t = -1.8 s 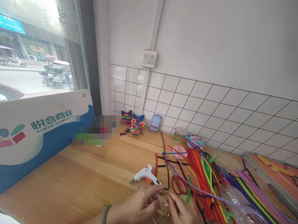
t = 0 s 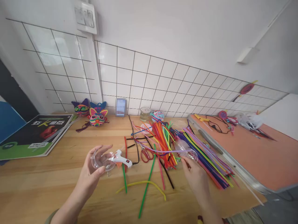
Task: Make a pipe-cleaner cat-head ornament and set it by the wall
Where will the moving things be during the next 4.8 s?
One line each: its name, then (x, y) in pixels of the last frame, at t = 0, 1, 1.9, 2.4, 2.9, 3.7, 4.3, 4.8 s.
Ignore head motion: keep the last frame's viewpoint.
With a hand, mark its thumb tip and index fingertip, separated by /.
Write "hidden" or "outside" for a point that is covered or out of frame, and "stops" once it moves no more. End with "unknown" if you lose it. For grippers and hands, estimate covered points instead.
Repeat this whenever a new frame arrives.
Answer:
clear plastic half-sphere shell: (103, 160) (109, 164) (110, 166) (107, 169) (101, 163) (101, 162) (103, 163) (104, 163)
clear plastic half-sphere shell: (189, 156) (189, 158) (160, 157) (132, 156) (106, 163) (101, 163) (102, 163) (104, 162)
left hand: (104, 164)/(102, 147) (101, 168)/(110, 149) (111, 179)/(114, 152) (109, 182)/(112, 155) (105, 173)/(105, 149) (104, 175)/(105, 147) (104, 174)/(109, 147) (105, 173)/(111, 149)
right hand: (183, 161)/(180, 158) (196, 159)/(195, 161) unknown

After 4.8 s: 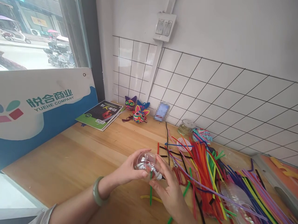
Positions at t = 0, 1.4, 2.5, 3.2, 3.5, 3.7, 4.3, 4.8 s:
left hand: (146, 175)/(151, 151) (148, 179)/(152, 154) (148, 182)/(152, 155) (150, 162)/(152, 157) (149, 160)/(150, 157) (148, 160)/(150, 157) (148, 160)/(151, 155) (148, 165)/(151, 156)

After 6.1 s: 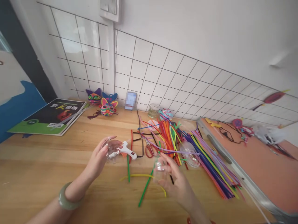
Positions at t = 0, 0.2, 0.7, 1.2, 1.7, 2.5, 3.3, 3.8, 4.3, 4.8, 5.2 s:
clear plastic half-sphere shell: (113, 151) (116, 152) (118, 154) (119, 155) (121, 155) (120, 154) (119, 155) (118, 155) (118, 155) (121, 154) (118, 154)
clear plastic half-sphere shell: (161, 171) (193, 174) (209, 166) (195, 162) (202, 172) (198, 166) stops
clear plastic half-sphere shell: (187, 150) (187, 150) (187, 150) (187, 150) (187, 150) (187, 150) (186, 146) (187, 143) (210, 133) (131, 151) (124, 155)
left hand: (110, 144)/(115, 137) (110, 145)/(117, 138) (112, 147)/(120, 140) (113, 149)/(121, 142) (114, 150)/(123, 143) (114, 149)/(122, 142) (113, 150)/(122, 142) (114, 150)/(122, 142) (117, 163)/(124, 143) (121, 162)/(124, 142) (120, 163)/(123, 142)
right hand: (159, 179)/(162, 155) (191, 179)/(190, 163) (210, 164)/(205, 159) (196, 160)/(192, 158) (201, 170)/(200, 168) (197, 167)/(197, 165) (192, 145)/(193, 148) (196, 146)/(192, 144) (212, 141)/(218, 131) (136, 162)/(135, 148) (134, 169)/(131, 157)

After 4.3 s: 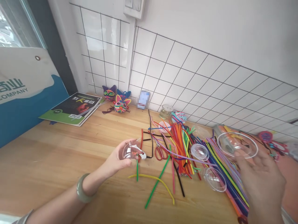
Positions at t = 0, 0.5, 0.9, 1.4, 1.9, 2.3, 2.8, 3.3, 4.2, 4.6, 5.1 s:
clear plastic half-sphere shell: (131, 152) (134, 152) (131, 152) (133, 157) (133, 159) (134, 162) (133, 160) (133, 160) (131, 156) stops
clear plastic half-sphere shell: (237, 145) (144, 152) (135, 154) (138, 158) (137, 159) (137, 162) (135, 161) (135, 161) (134, 158) stops
left hand: (131, 162)/(137, 141) (134, 161)/(137, 141) (132, 161)/(136, 140) (135, 170)/(140, 146) (137, 173)/(142, 145) (137, 176)/(142, 149) (136, 173)/(142, 147) (135, 169)/(144, 150) (136, 162)/(140, 150) (135, 159)/(140, 148) (133, 158)/(140, 145)
right hand: (238, 154)/(247, 143) (147, 163)/(148, 149) (145, 170)/(144, 157) (140, 174)/(146, 151) (141, 174)/(145, 153) (142, 174)/(144, 154) (142, 174)/(142, 155) (143, 174)/(140, 158) (140, 170)/(139, 152) stops

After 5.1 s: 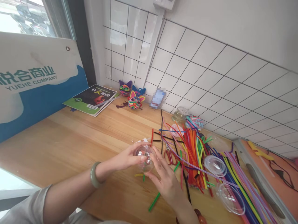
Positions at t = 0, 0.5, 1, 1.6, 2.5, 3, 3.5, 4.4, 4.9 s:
clear plastic half-sphere shell: (142, 154) (142, 151) (139, 150) (140, 151) (139, 147) (139, 150) (139, 146) (137, 143) (137, 143)
clear plastic half-sphere shell: (147, 157) (147, 152) (143, 149) (144, 150) (143, 148) (143, 151) (143, 146) (141, 141) (141, 142)
left hand: (146, 158)/(153, 146) (143, 144)/(146, 138) (145, 145)/(146, 136) (140, 136)/(144, 136) (142, 153)/(145, 137) (141, 156)/(144, 139) (140, 138)/(142, 136) (136, 131)/(139, 132) (136, 131)/(142, 135)
right hand: (150, 171)/(151, 154) (146, 161)/(150, 140) (145, 157)/(149, 139) (144, 153)/(147, 141) (138, 158)/(148, 138) (139, 160)/(151, 140) (136, 153)/(147, 137) (138, 143)/(144, 132) (138, 144)/(144, 135)

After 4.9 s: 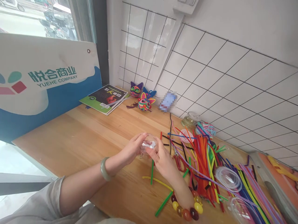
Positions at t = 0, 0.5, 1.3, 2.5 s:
clear plastic half-sphere shell: (151, 144) (151, 144) (152, 145) (155, 151)
left hand: (147, 133)/(152, 137) (147, 132)/(152, 138) (149, 136)/(152, 137) (146, 143)/(153, 137)
right hand: (149, 146)/(153, 138) (149, 146)/(155, 139) (149, 150)/(155, 138) (148, 160)/(160, 141)

